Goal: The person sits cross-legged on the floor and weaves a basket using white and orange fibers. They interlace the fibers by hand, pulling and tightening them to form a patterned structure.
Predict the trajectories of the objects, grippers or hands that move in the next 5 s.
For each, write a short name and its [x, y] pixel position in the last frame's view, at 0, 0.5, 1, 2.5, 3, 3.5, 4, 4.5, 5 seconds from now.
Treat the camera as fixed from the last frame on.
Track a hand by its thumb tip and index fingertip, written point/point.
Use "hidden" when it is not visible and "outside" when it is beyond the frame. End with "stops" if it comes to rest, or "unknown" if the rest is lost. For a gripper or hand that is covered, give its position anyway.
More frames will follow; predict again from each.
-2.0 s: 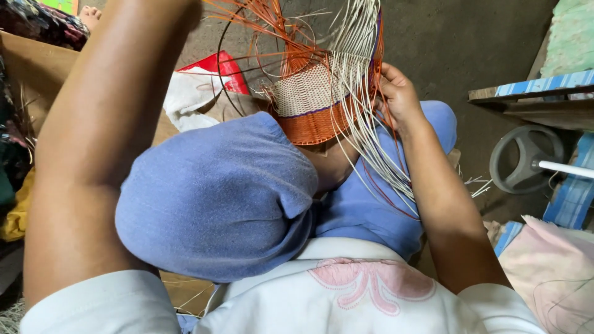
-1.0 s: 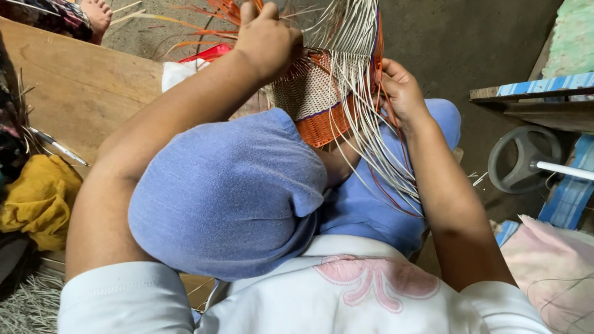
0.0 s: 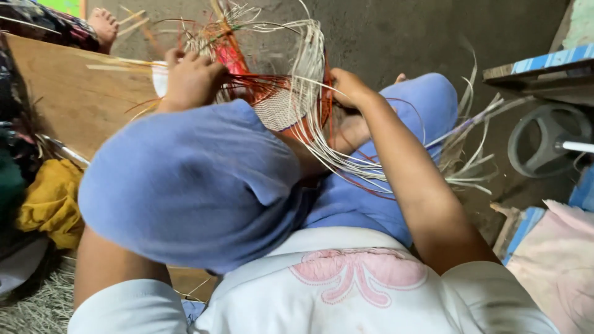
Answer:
partly woven orange and white fiber basket: [283, 109] [305, 124] [323, 130] [329, 136] stops
left hand: [231, 78]/[224, 75] [199, 96]/[194, 94] [185, 108]/[181, 102] [303, 111]/[301, 106] [295, 80]/[300, 73] [292, 90]/[294, 91] [307, 114]/[308, 107] [310, 114]/[308, 107] [298, 89]/[298, 89]
right hand: [328, 93]/[323, 84] [340, 107]/[344, 94] [360, 115]/[360, 116] [324, 113]/[325, 111] [329, 111]/[320, 115] [320, 115]/[321, 115] [319, 116]/[322, 114] [319, 119]/[320, 113] [314, 118]/[319, 115]

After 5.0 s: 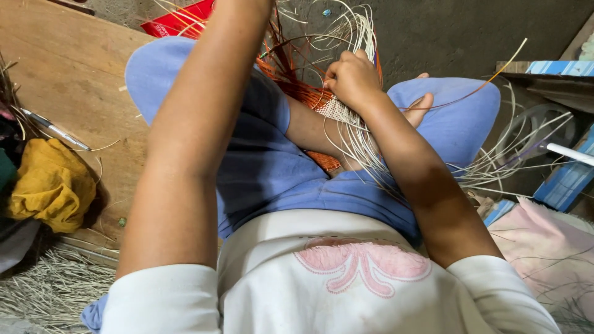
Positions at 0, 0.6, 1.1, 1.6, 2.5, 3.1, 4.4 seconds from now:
partly woven orange and white fiber basket: [334, 110] [337, 111] [340, 113] [339, 109] [335, 106] [338, 105] [347, 105]
left hand: [309, 47]/[309, 46] [318, 76]/[319, 82] [323, 98]/[325, 85] [315, 88]/[319, 78] unknown
right hand: [322, 84]/[329, 82] [340, 82]/[328, 86] [341, 69]/[331, 69] [332, 75]/[326, 70] [324, 74]/[315, 71] [383, 88]/[377, 81] [388, 89]/[387, 81]

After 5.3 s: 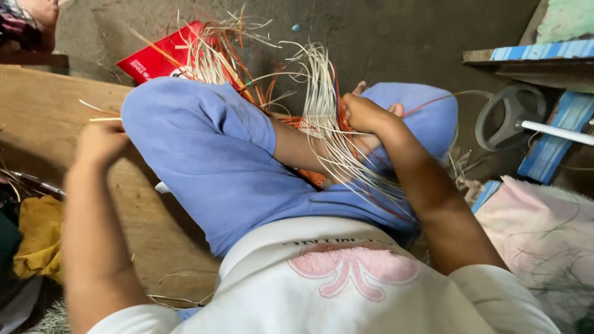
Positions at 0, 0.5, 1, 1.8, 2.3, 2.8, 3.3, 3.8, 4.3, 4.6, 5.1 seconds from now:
partly woven orange and white fiber basket: [314, 128] [319, 141] [323, 145] [331, 142] [334, 142] [332, 139] [335, 140] [336, 142] stops
left hand: [133, 132]/[131, 135] [307, 130]/[299, 120] [320, 126]/[314, 123] [318, 135]/[315, 128] [327, 144]/[319, 132] [317, 142]/[313, 131] [326, 147]/[330, 145] [358, 154]/[375, 132] [339, 162]/[349, 156] [339, 168]/[348, 159] [335, 165]/[347, 155]
right hand: [351, 116]/[346, 119] [306, 94]/[306, 96] [346, 45]/[348, 45] [357, 148]/[349, 147] [351, 151]/[356, 149] [357, 157]/[343, 145] [355, 159]/[347, 147] [427, 117]/[421, 115] [418, 142]/[423, 141] [407, 166]/[408, 163] [385, 194]/[385, 195]

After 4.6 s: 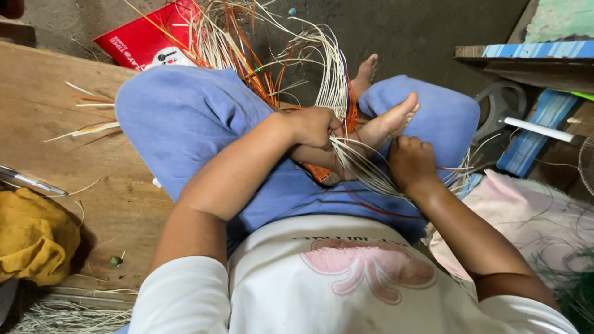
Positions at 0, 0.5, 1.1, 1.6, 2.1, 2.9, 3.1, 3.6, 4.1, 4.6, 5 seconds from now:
partly woven orange and white fiber basket: [331, 125] [330, 127] [310, 115] [305, 126] [306, 134] [304, 125] [300, 124] [301, 124] [306, 124] [305, 123] [305, 127]
left hand: [331, 151]/[340, 142] [327, 147]/[340, 138] [342, 188]/[359, 176] [298, 109]/[291, 101] [314, 116]/[305, 114] [319, 106]/[312, 104] [324, 104]/[313, 100] [319, 109]/[315, 103] [323, 109]/[318, 106] [320, 101]/[311, 104] [320, 95]/[307, 93]
right hand: [397, 153]/[397, 150] [375, 179]/[375, 180] [312, 62]/[330, 35] [285, 23]/[285, 7] unknown

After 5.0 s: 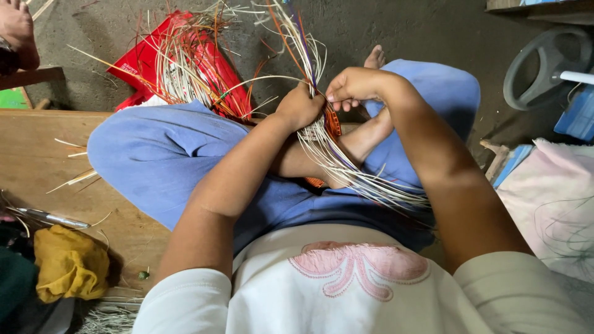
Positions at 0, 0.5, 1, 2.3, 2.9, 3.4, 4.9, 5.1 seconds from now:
left hand: [325, 96]/[314, 94] [329, 100]/[325, 103] [327, 114]/[327, 113] [330, 115]/[317, 110] [318, 93]/[319, 84] [328, 111]/[327, 108] [328, 111]/[319, 117] [315, 108]/[318, 102]
right hand: [330, 99]/[326, 100] [327, 101]/[331, 107] [352, 100]/[351, 65] [347, 113]/[352, 113] [399, 124]/[398, 132] [520, 35]/[465, 35] [388, 31]/[380, 30] [350, 91]/[347, 100]

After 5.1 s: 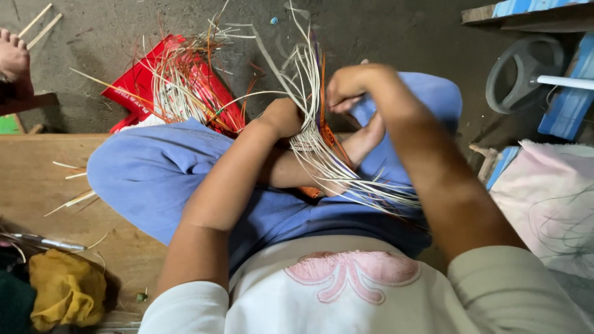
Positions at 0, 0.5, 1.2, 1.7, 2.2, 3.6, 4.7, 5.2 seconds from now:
partly woven orange and white fiber basket: [309, 140] [309, 141] [309, 136] [314, 135] [331, 131] [305, 104] [292, 110] [296, 107]
left hand: [304, 116]/[307, 111] [306, 114]/[297, 119] [307, 115]/[311, 117] [306, 109]/[308, 108] [321, 112]/[337, 110] [276, 98]/[272, 93] [209, 43]/[212, 47] [263, 79]/[261, 85]
right hand: [336, 100]/[334, 109] [348, 93]/[357, 87] [360, 54]/[355, 58] [321, 108]/[336, 104] [376, 28]/[375, 13] [334, 84]/[332, 83] [284, 89]/[284, 90] [279, 87]/[281, 88]

